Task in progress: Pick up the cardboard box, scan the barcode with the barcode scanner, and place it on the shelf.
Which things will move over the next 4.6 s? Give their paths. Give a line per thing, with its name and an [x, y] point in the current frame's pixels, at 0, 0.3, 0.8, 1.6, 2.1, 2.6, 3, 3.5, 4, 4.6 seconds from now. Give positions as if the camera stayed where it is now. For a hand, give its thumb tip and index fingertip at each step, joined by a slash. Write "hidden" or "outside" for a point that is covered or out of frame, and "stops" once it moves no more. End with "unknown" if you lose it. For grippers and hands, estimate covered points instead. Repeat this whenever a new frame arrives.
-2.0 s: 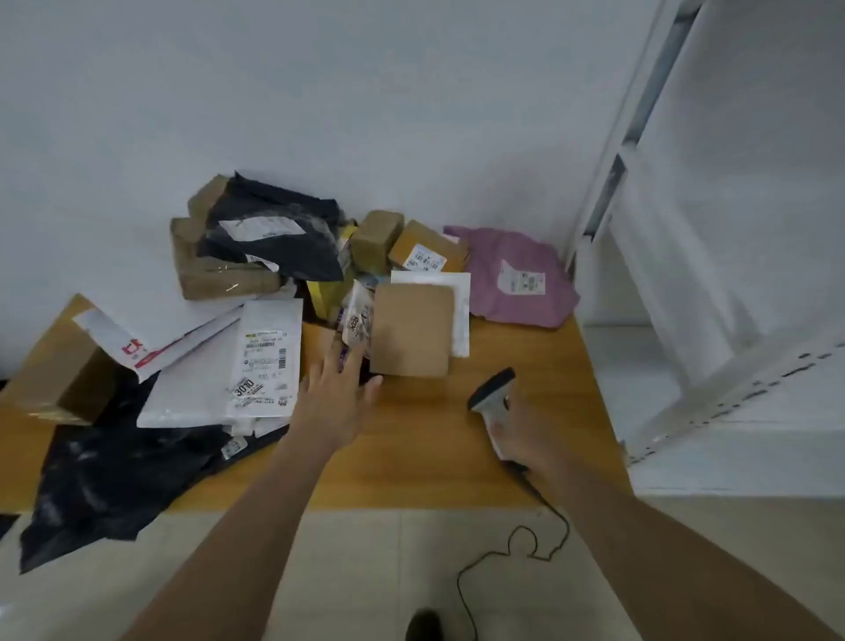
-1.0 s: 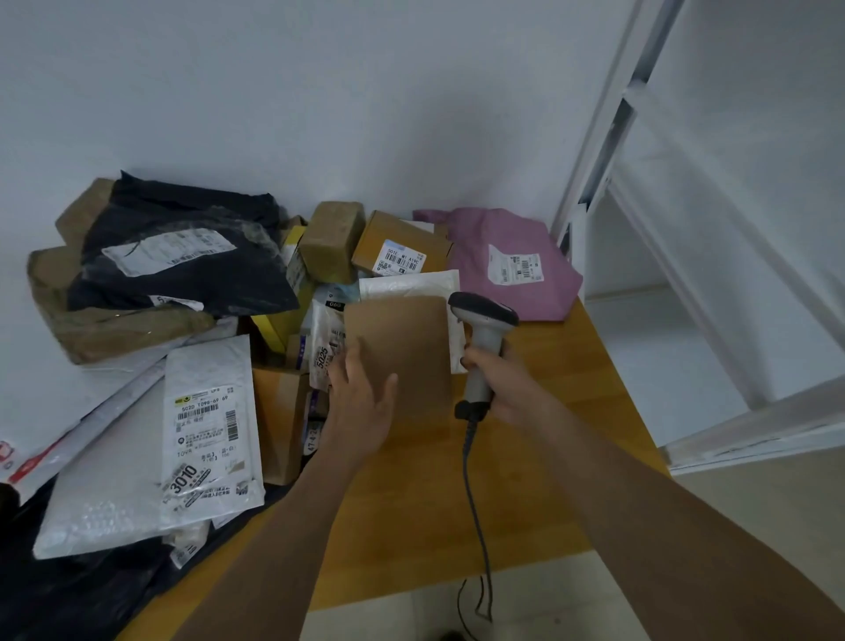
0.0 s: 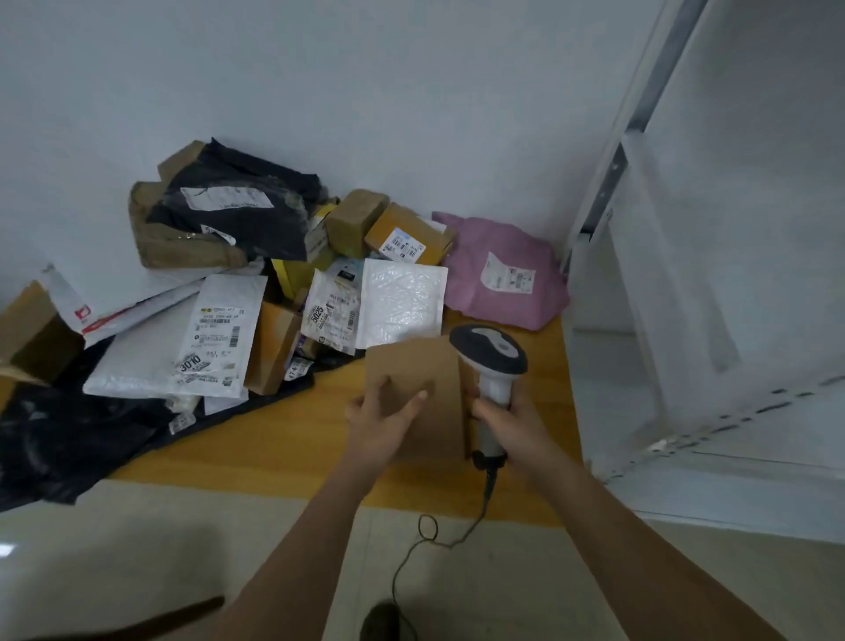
grey and black barcode scanner: [494, 381] [526, 418] [503, 402] [444, 386] [375, 393] [324, 380] [311, 373] [323, 568] outside outside
large brown cardboard box: [416, 397] [444, 435] [422, 422] [416, 439] [424, 421] [422, 399] [469, 371] [529, 395] [513, 442] [496, 422]
left hand: [426, 389]/[390, 371] [450, 431]/[421, 409] [424, 423]/[391, 402] [447, 457]/[449, 418] [409, 441]/[385, 437] [362, 427]/[345, 428] [361, 400]/[358, 422] [427, 558]/[402, 569] outside outside
right hand: [467, 402]/[468, 382] [502, 440]/[501, 422] [473, 420]/[477, 401] [424, 405]/[421, 389] [455, 442]/[466, 449] [449, 442]/[453, 433] [515, 416]/[498, 393] [564, 498]/[553, 411] [556, 546]/[537, 465] [526, 522]/[528, 443]

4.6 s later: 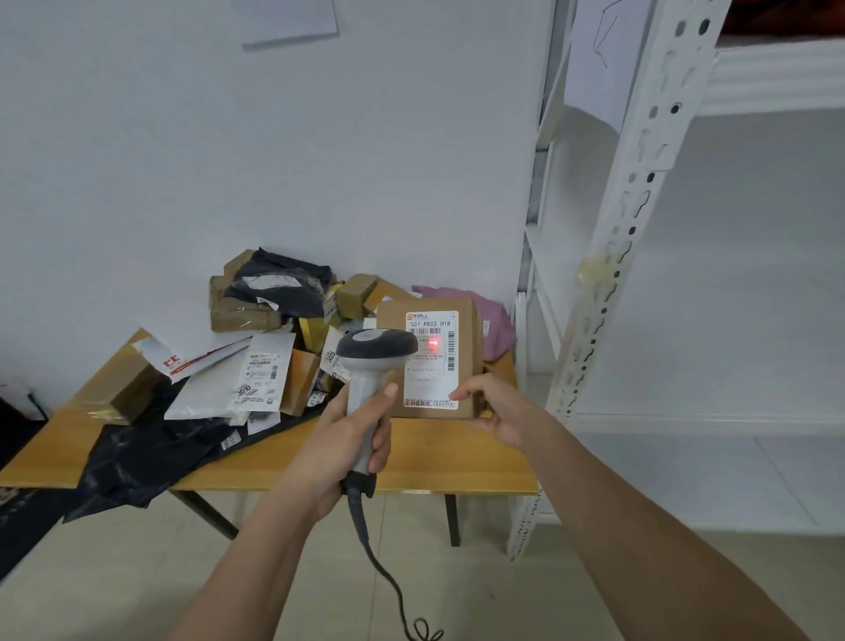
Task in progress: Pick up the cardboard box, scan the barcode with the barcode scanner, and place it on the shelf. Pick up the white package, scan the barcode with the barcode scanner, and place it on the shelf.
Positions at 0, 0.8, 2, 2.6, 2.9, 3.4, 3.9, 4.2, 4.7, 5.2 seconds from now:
grey and black barcode scanner: [367, 379] [372, 362] [734, 380] [727, 337] [718, 342] [691, 345] [673, 363] [528, 376] [338, 346] [323, 342]
large brown cardboard box: [430, 357] [434, 345] [772, 353] [757, 295] [707, 298] [623, 299] [606, 304] stops
left hand: [399, 386]/[389, 409] [407, 368]/[395, 397] [774, 405]/[758, 387] [756, 351]/[743, 340] [744, 355]/[734, 342] [715, 356]/[704, 343] [713, 374]/[678, 360] [573, 383]/[536, 372] [368, 356]/[355, 357] [345, 352]/[337, 354]
right hand: [448, 403]/[452, 374] [449, 391]/[451, 361] [797, 368]/[788, 375] [719, 320]/[728, 309] [692, 326]/[686, 305] [636, 339]/[625, 322] [659, 378]/[658, 384] [557, 382]/[544, 393] [422, 361]/[415, 351] [412, 348]/[413, 348]

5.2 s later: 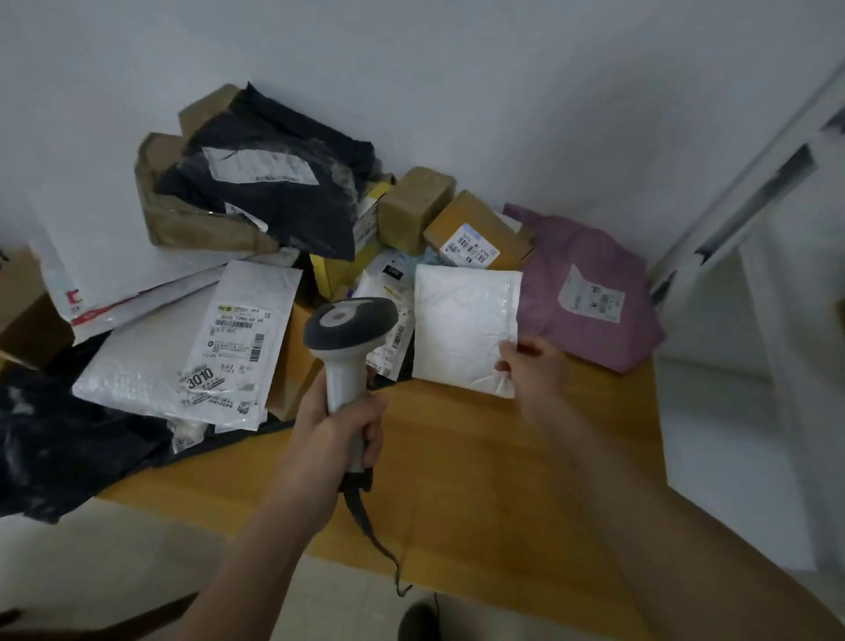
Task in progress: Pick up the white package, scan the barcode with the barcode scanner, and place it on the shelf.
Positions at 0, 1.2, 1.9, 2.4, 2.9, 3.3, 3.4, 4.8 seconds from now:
grey and black barcode scanner: [345, 362] [374, 419] [385, 422] [399, 422] outside hidden hidden hidden
white bubble mailer: [466, 329] [496, 462] [474, 439] [497, 409] [560, 462] outside outside [657, 601]
left hand: [393, 396]/[373, 395] [423, 459]/[412, 445] [432, 460]/[416, 438] [433, 461]/[429, 439] outside unknown
right hand: [503, 344]/[504, 342] [541, 439]/[528, 421] [497, 462]/[515, 450] [495, 430]/[515, 435] [606, 539]/[608, 510] outside outside outside/[729, 637]

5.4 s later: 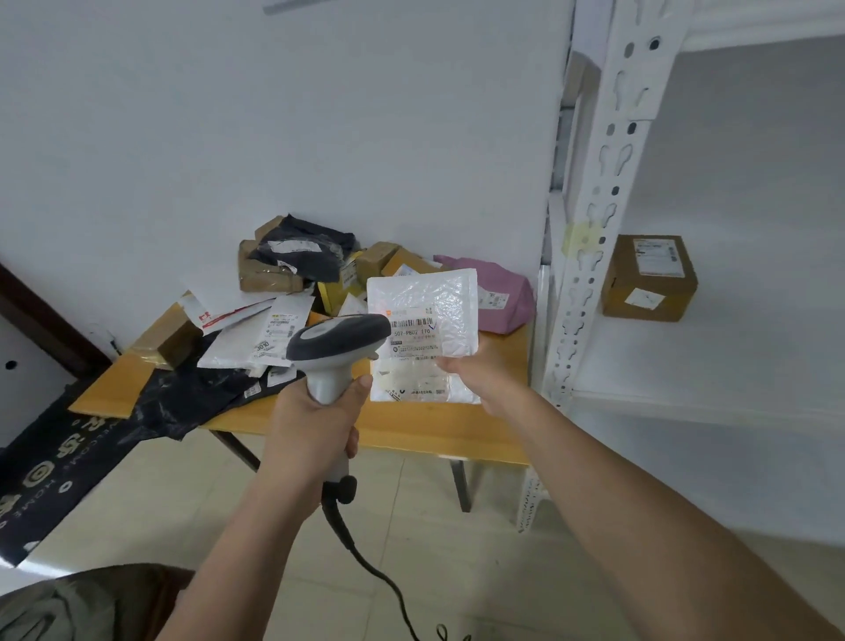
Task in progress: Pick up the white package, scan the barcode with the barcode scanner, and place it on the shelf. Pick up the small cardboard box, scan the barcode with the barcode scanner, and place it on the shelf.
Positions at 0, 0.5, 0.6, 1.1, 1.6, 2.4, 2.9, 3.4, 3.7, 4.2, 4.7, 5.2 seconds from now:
grey and black barcode scanner: [330, 373] [592, 367] [638, 363] [726, 327] [683, 331] [330, 374] [279, 317] [326, 257] [328, 260] [306, 298] [307, 398] [383, 431]
white bubble mailer: [424, 336] [683, 363] [721, 373] [760, 344] [721, 314] stops
small yellow-brown cardboard box: [409, 263] [409, 263] [409, 263] [409, 263] [409, 263] [409, 263] [409, 263] [408, 271] [409, 274] [395, 283] [416, 336] [458, 338]
left hand: [368, 369]/[355, 401] [625, 383]/[614, 396] [674, 377]/[661, 391] [751, 330]/[744, 349] [706, 335]/[696, 348] [358, 375]/[355, 391] [299, 312]/[298, 323] [339, 258]/[336, 266] [340, 262]/[338, 268] [326, 298]/[326, 319] [336, 399]/[330, 432] [405, 435]/[389, 476]
right hand: [433, 360]/[449, 345] [723, 407]/[715, 385] [767, 404]/[781, 395] [791, 350]/[826, 330] [710, 340]/[700, 316] [521, 434]/[518, 440] [420, 360]/[408, 358] [407, 272]/[419, 281] [410, 280]/[416, 282] [408, 293]/[417, 285] [438, 346]/[459, 330] [490, 353]/[505, 333]

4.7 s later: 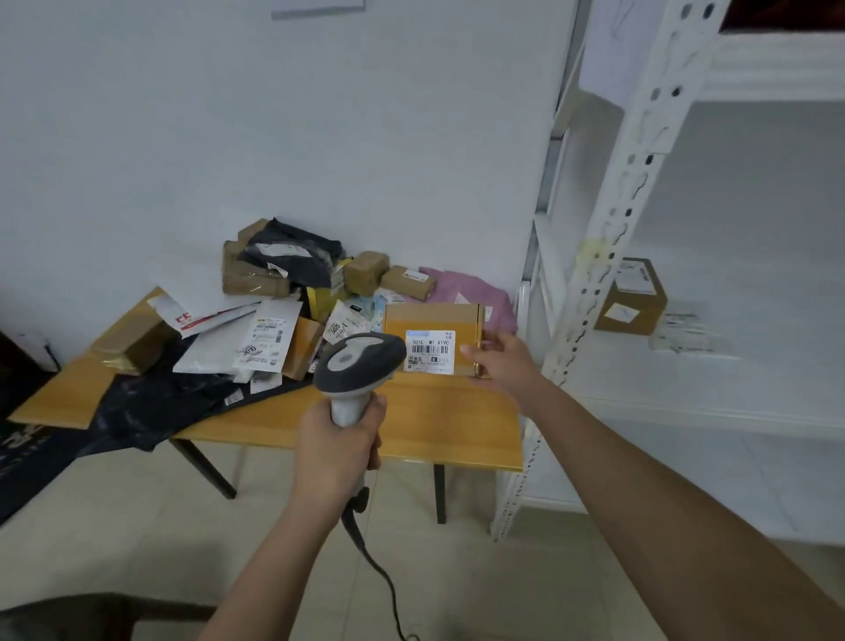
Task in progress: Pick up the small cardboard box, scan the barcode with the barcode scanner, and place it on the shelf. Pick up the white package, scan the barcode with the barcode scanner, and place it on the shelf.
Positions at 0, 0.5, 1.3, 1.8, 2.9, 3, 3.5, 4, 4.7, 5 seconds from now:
grey and black barcode scanner: [353, 393] [428, 424] [401, 435] [553, 411] [554, 372] [543, 371] [333, 399] [217, 359] [271, 307] [267, 304]
small yellow-brown cardboard box: [432, 340] [472, 342] [459, 355] [661, 400] [617, 343] stops
left hand: [381, 394]/[375, 426] [448, 429]/[437, 467] [430, 439]/[414, 486] [579, 412]/[577, 451] [570, 371]/[583, 396] [560, 371]/[573, 396] [360, 394]/[358, 425] [243, 356]/[241, 377] [285, 305]/[285, 323] [283, 301]/[282, 319]
right hand: [458, 348]/[474, 334] [508, 355]/[517, 338] [494, 370]/[504, 353] [694, 430]/[682, 425] [622, 386]/[619, 378] [616, 396]/[609, 396] [469, 394]/[460, 388] [364, 349]/[356, 336] [350, 339]/[359, 317] [355, 321]/[359, 318]

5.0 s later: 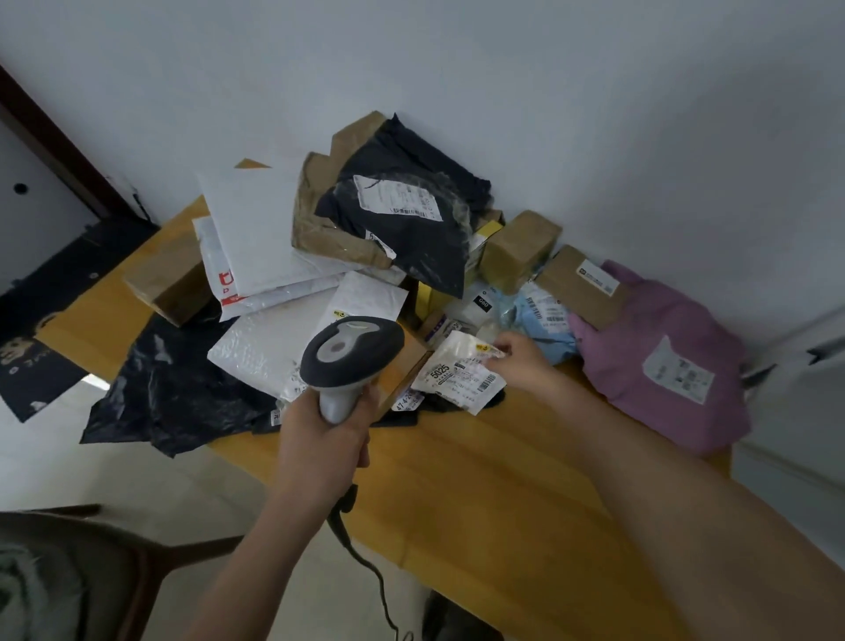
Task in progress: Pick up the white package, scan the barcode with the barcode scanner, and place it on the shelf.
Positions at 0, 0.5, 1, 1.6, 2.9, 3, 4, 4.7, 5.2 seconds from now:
grey and black barcode scanner: [343, 383] outside outside outside hidden hidden hidden outside outside
white package labeled 5025: [459, 371] [609, 554] outside outside outside outside outside outside outside
left hand: [374, 382]/[365, 429] outside outside outside unknown
right hand: [484, 360]/[490, 349] [643, 613]/[641, 576] outside outside outside outside outside outside outside

